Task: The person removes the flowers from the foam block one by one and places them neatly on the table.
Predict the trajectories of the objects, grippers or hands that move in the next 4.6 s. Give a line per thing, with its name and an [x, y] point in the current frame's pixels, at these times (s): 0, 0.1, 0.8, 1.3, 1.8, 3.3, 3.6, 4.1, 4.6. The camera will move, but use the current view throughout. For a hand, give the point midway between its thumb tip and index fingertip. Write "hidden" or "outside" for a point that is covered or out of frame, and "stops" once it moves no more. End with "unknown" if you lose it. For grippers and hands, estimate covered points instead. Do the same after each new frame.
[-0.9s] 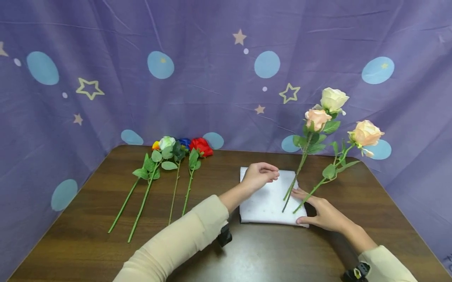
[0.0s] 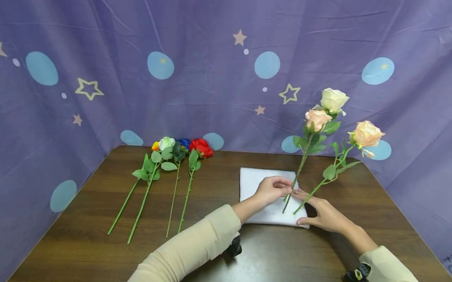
small pale pink rose: [306, 149] [306, 149] [303, 147] [287, 137] [248, 139] [218, 173] stops
left hand: [287, 188] [288, 189] [288, 183] [275, 173] [242, 173] [210, 193] [212, 190] [234, 182] [264, 174]

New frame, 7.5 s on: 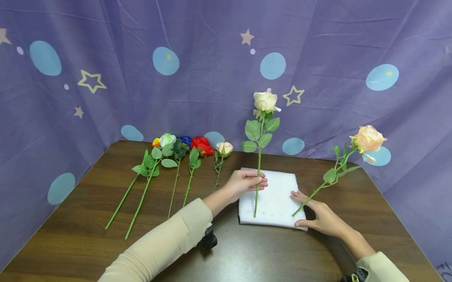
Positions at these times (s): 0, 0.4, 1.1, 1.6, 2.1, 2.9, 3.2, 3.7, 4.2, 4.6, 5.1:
cream white rose: [261, 143] [246, 156] [231, 177] stops
large peach rose with bud: [337, 169] [337, 169] [337, 169] [337, 169] [337, 169] [337, 169] [341, 171] [345, 181] [338, 160] [310, 154] [280, 152]
left hand: [259, 177] [244, 188] [222, 198] [229, 189] [263, 181] [312, 186] [316, 193] [313, 202] [310, 187] [286, 181] [264, 181]

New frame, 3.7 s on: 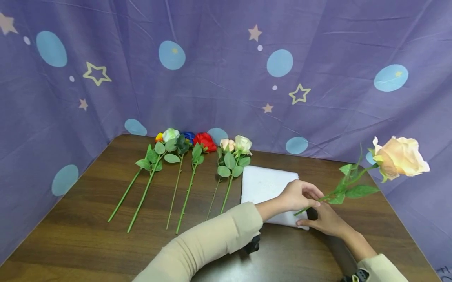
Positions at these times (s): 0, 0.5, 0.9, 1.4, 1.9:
large peach rose with bud: [349, 182] [343, 160] [315, 153] [284, 151] [258, 167]
white foam block: [272, 197] [272, 197] [272, 197] [272, 197] [285, 196]
left hand: [316, 202] [314, 187] [290, 180] [267, 179] [251, 186]

